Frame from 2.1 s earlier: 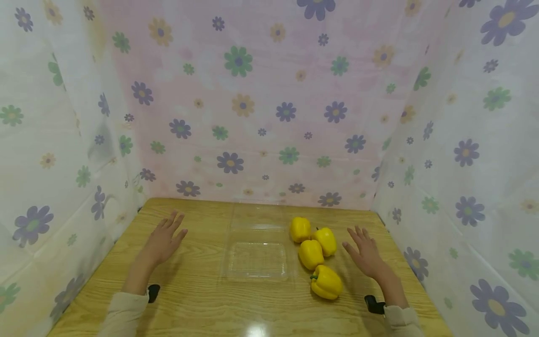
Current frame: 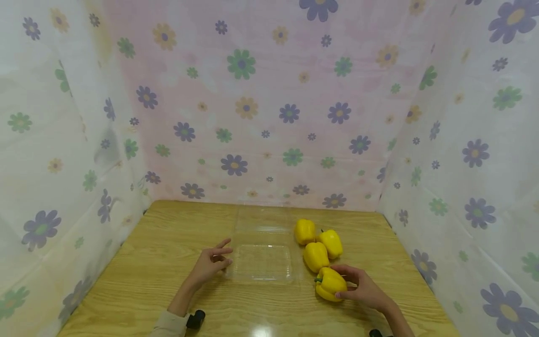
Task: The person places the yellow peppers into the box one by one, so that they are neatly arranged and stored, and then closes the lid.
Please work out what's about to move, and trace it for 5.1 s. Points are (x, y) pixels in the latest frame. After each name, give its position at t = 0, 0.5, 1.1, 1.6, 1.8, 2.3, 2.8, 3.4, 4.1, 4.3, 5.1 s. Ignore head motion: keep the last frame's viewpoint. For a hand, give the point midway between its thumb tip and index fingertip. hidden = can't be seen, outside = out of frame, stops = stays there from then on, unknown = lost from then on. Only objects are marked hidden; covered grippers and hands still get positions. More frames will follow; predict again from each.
yellow bell pepper: (331, 285) (330, 285) (328, 286) (325, 286) (322, 289) (309, 291) (290, 278) (281, 268) (265, 261) (262, 262) (251, 255)
right hand: (338, 280) (337, 281) (332, 282) (330, 283) (327, 285) (315, 287) (298, 275) (287, 265) (270, 259) (266, 259) (255, 254)

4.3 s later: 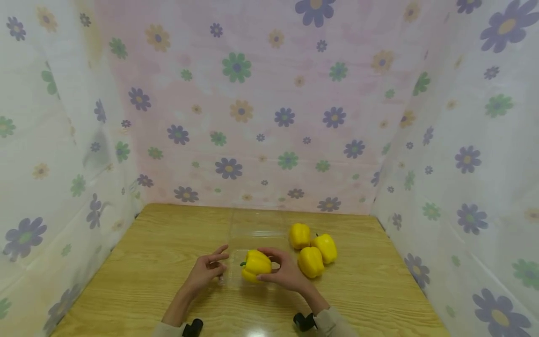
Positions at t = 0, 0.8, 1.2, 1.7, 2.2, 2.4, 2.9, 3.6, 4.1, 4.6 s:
yellow bell pepper: (257, 267) (246, 260) (245, 255) (245, 254) stops
right hand: (261, 264) (250, 259) (249, 253) (250, 251) (248, 249) (247, 249) (248, 249) (249, 249) (252, 249) (263, 245)

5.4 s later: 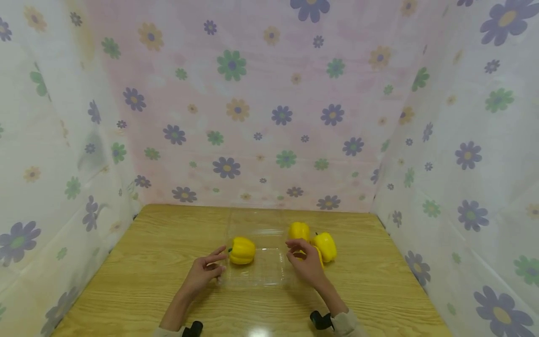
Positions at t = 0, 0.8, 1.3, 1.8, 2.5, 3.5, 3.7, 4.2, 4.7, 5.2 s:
yellow bell pepper: (318, 258) (318, 258) (309, 259) (310, 258) (308, 258) (306, 257) (306, 257) (308, 258) (311, 255) (305, 251)
right hand: (291, 250) (315, 254) (317, 258) (317, 257) (313, 257) (310, 255) (310, 255) (312, 254) (316, 254) (312, 251)

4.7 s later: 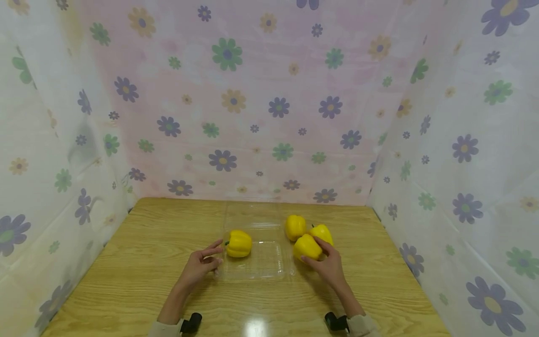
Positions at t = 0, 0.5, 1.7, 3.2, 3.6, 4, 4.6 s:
yellow bell pepper: (307, 249) (302, 244) (270, 246) (265, 247) stops
right hand: (313, 247) (308, 245) (276, 247) (269, 246) stops

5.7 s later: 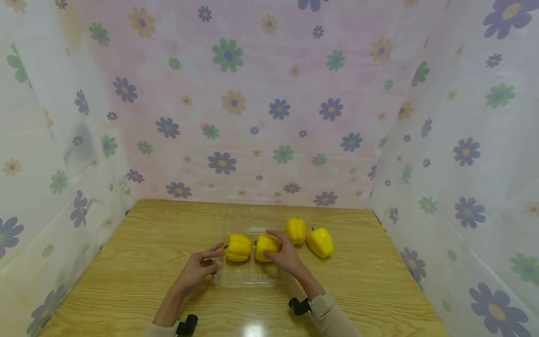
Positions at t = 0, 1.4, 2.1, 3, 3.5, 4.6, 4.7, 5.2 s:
right hand: (269, 242) (316, 234) (328, 237) (327, 237) (327, 238) (327, 241) (328, 241) (327, 235)

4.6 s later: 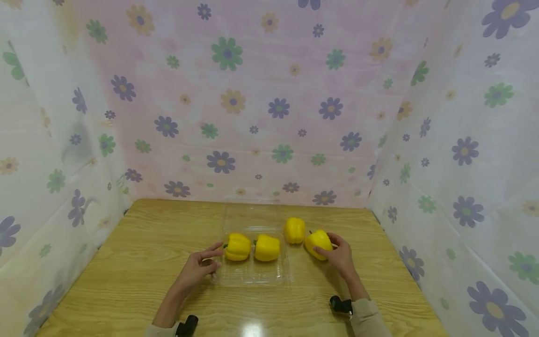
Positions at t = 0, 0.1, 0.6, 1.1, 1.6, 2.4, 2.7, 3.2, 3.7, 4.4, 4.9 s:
yellow bell pepper: (318, 244) (319, 244) (320, 238) (311, 236) (297, 239) (280, 246) (272, 249) (262, 255) (249, 258) (244, 263) (241, 264)
right hand: (327, 240) (327, 240) (326, 234) (318, 233) (304, 236) (286, 244) (279, 247) (268, 252) (253, 253) (247, 257) (245, 260)

